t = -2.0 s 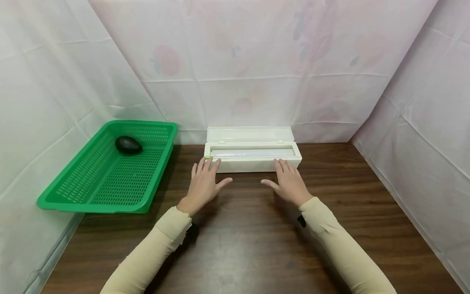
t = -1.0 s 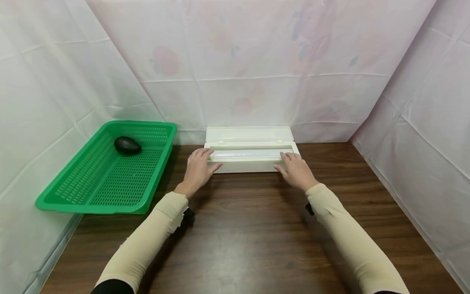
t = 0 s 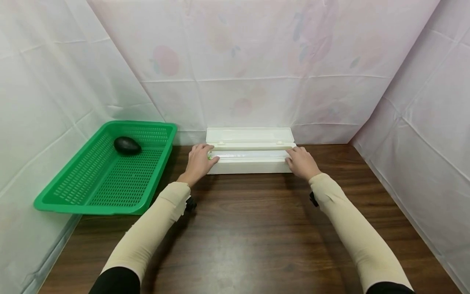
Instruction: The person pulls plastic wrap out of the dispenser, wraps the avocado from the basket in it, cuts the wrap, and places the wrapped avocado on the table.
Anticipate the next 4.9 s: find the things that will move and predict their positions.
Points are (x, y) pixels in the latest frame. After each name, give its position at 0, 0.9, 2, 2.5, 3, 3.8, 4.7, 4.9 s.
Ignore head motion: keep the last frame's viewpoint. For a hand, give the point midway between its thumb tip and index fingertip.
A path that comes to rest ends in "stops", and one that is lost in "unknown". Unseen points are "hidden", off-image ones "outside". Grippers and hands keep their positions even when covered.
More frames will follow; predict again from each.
left hand: (210, 152) (213, 154) (213, 153) (213, 154) (212, 151) (235, 153) (219, 151) (216, 150)

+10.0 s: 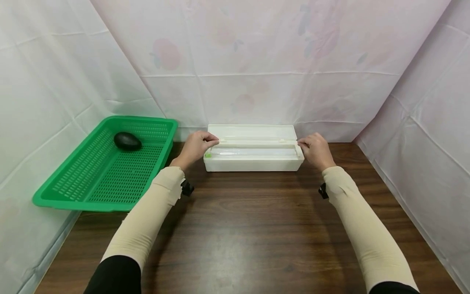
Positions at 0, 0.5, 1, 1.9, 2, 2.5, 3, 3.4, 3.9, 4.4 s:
right hand: (293, 143) (295, 143) (297, 145) (299, 148) (299, 148) (300, 148) (302, 148) (304, 146) (305, 146) (308, 142)

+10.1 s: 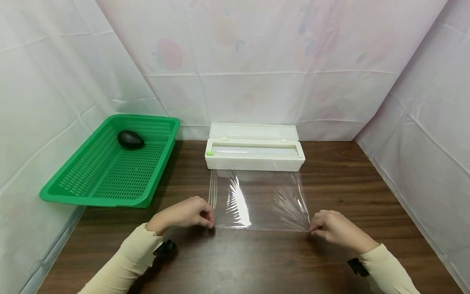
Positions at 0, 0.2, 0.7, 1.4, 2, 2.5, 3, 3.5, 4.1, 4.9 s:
left hand: (204, 229) (204, 232) (205, 234) (204, 237) (202, 237) (204, 238) (207, 227) (203, 200) (193, 178) (159, 140)
right hand: (305, 235) (301, 237) (299, 237) (297, 239) (298, 238) stops

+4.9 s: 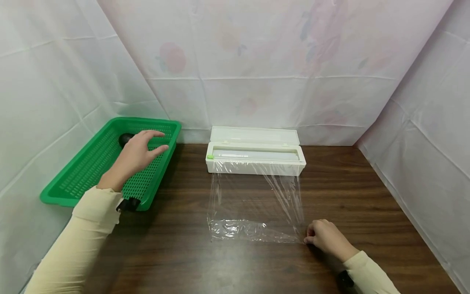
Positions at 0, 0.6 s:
left hand: (159, 142) (143, 133)

